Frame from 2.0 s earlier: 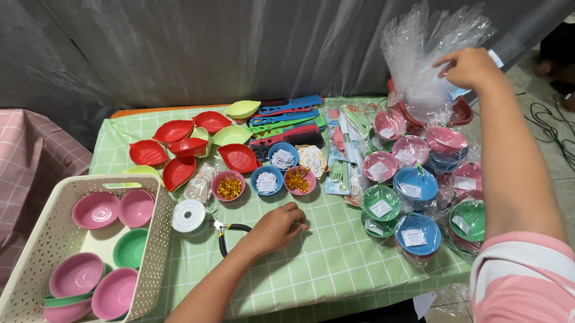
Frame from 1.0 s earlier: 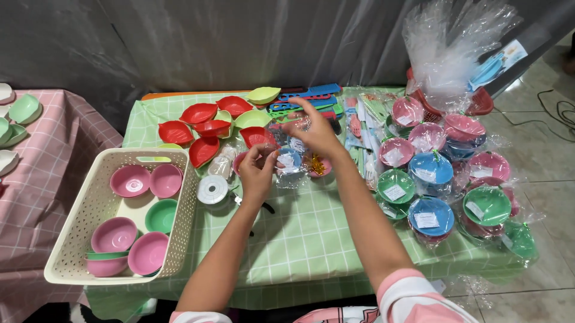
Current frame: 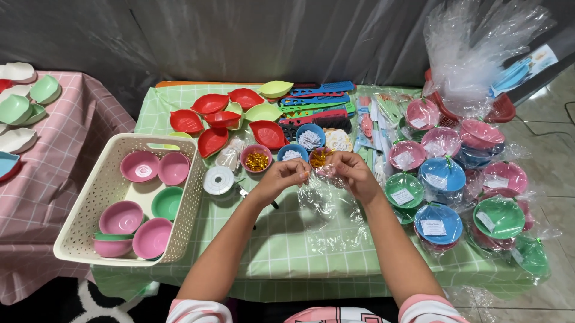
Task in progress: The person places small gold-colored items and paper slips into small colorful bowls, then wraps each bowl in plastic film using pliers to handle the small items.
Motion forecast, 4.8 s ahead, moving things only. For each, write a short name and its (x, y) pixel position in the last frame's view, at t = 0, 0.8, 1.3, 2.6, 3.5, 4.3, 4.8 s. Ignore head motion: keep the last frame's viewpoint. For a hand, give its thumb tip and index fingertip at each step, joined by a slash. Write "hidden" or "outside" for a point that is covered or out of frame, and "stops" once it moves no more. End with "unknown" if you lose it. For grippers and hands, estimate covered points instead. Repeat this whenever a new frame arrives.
clear plastic bag: (331, 211) (326, 204) (319, 205) (333, 195) (335, 193) (327, 194) (337, 198)
small pink bowl: (173, 168) (175, 170) (171, 154) (319, 149) (319, 150) (314, 159) (320, 162)
left hand: (308, 174)/(300, 185) (168, 168)/(164, 164) (155, 156)/(154, 144) (310, 157)/(307, 133) (310, 161)/(307, 141) (308, 161)/(307, 140) (312, 162)/(313, 146)
right hand: (334, 163)/(335, 174) (332, 158)/(328, 166) (331, 165)/(328, 173) (332, 161)/(326, 165) (331, 155)/(330, 137) (326, 160)/(320, 139) (333, 154)/(326, 140)

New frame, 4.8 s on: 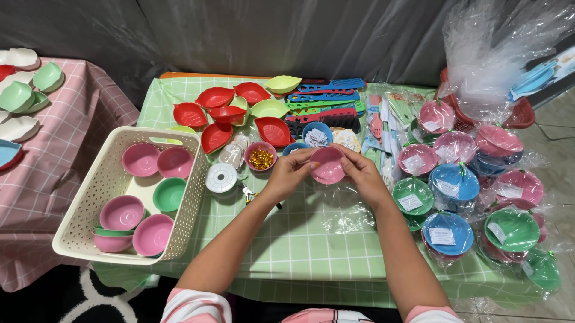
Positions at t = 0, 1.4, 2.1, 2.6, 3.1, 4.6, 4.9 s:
clear plastic bag: (343, 203) (347, 199) (346, 202) (344, 200) (335, 208) (331, 204) (336, 209)
small pink bowl: (327, 165) (334, 157) (332, 159) (331, 160) (321, 172) (328, 169) (329, 178)
white paper slip: hidden hidden hidden (297, 154) (320, 167) (324, 170) (325, 180)
left hand: (319, 165)/(320, 148) (294, 161)/(292, 155) (287, 157)/(289, 153) (293, 147)/(296, 137) (313, 167)/(319, 162) (319, 161)/(313, 157) (318, 167)/(312, 168)
right hand: (341, 157)/(335, 142) (351, 150)/(346, 137) (348, 151)/(343, 138) (345, 153)/(340, 140) (327, 163)/(321, 150) (342, 156)/(335, 149) (340, 160)/(330, 155)

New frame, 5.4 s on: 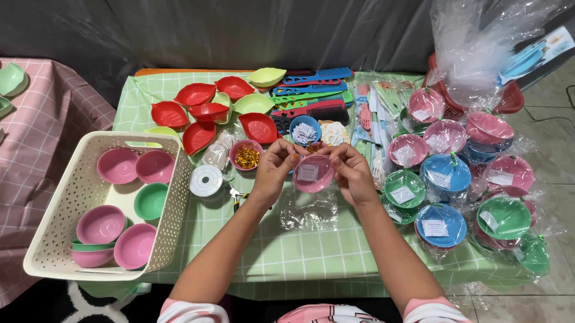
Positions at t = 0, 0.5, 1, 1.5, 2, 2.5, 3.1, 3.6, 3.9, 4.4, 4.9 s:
clear plastic bag: (310, 199) (304, 205) (299, 200) (316, 189) (314, 179) (310, 168) (309, 166) (313, 175) (308, 178) (316, 163) (301, 165)
small pink bowl: (314, 174) (310, 188) (301, 199) (317, 191) (312, 185) (310, 172) (310, 170) (314, 181) (309, 185) (317, 168) (303, 171)
white paper slip: (308, 172) (305, 192) (297, 196) (313, 192) (309, 186) (308, 175) (309, 174) (317, 186) (312, 189) (312, 170) (300, 178)
left hand: (300, 152)/(294, 154) (298, 152)/(292, 155) (304, 160)/(302, 162) (313, 162)/(322, 166) (314, 166)/(315, 160) (302, 151)/(296, 156) (297, 146)/(296, 148) (298, 152)/(281, 146) (291, 143)/(287, 157) (302, 149)/(315, 146) (275, 138)/(285, 137)
right hand: (333, 157)/(331, 159) (331, 158)/(330, 161) (304, 184)/(313, 177) (327, 157)/(334, 161) (342, 151)/(331, 152) (320, 157)/(318, 151) (325, 149)/(318, 148) (316, 156)/(310, 153) (308, 165)/(303, 160) (329, 147)/(322, 144) (317, 158)/(311, 157)

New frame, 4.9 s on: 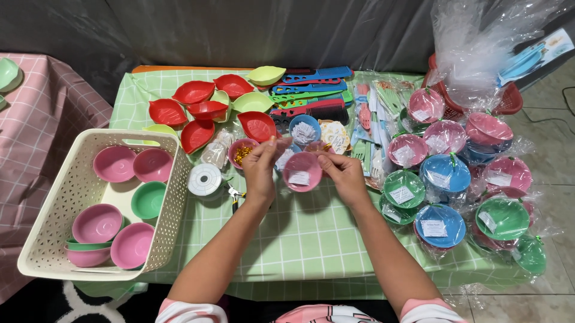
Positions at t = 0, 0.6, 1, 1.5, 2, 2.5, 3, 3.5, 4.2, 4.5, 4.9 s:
clear plastic bag: (300, 165) (309, 167) (328, 176) (345, 190) stops
small pink bowl: (302, 171) (309, 174) (333, 188) (347, 192) stops
white paper slip: (299, 178) (308, 178) (334, 194) (344, 195) stops
black-handled pliers: (238, 197) (238, 197) (238, 197) (238, 197) (238, 197) (238, 197) (241, 200) (257, 194) (249, 195) stops
left hand: (274, 138)/(285, 136) (302, 149)/(309, 151) (295, 151)/(298, 134) (200, 217)/(220, 165) (221, 199)/(214, 180) (218, 197)/(230, 189) (223, 194)/(220, 192) (227, 193)/(221, 188) (228, 193)/(227, 188) (228, 193)/(226, 190) (232, 197)/(228, 193)
right hand: (316, 158)/(311, 157) (318, 157)/(314, 152) (342, 168)/(336, 165) (274, 195)/(271, 190) (236, 182)/(236, 181) (249, 173)/(239, 156) (243, 226)/(240, 198) (252, 201)/(249, 186) (244, 198)/(238, 188) (242, 196)/(237, 190) (235, 198)/(245, 194)

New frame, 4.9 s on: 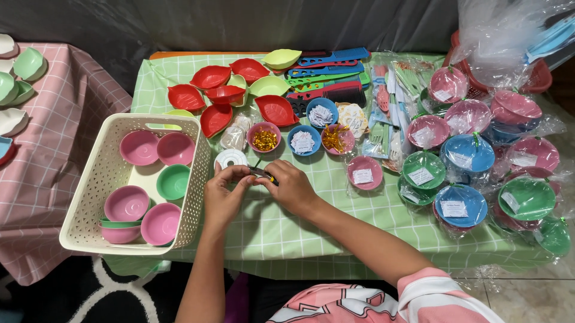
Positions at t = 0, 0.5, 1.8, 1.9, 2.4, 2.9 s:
clear plastic bag: (363, 171) (363, 171) (363, 171) (363, 171) (364, 170) (344, 152)
small pink bowl: (365, 173) (365, 173) (365, 173) (365, 173) (366, 173) (345, 159)
white paper slip: (362, 176) (362, 176) (362, 176) (362, 176) (363, 176) (344, 157)
green twist tie: (256, 164) (254, 164) (290, 182) (308, 189) (367, 205) (374, 206)
left hand: (253, 177)/(250, 174) (247, 173)/(247, 173) (287, 183)/(286, 180) (305, 189)/(303, 186) (358, 173)/(358, 165) (330, 157)/(339, 151)
right hand: (256, 178)/(265, 175) (251, 180)/(260, 181) (286, 180)/(289, 182) (309, 183)/(313, 187) (373, 205)/(377, 207) (375, 159)/(389, 133)

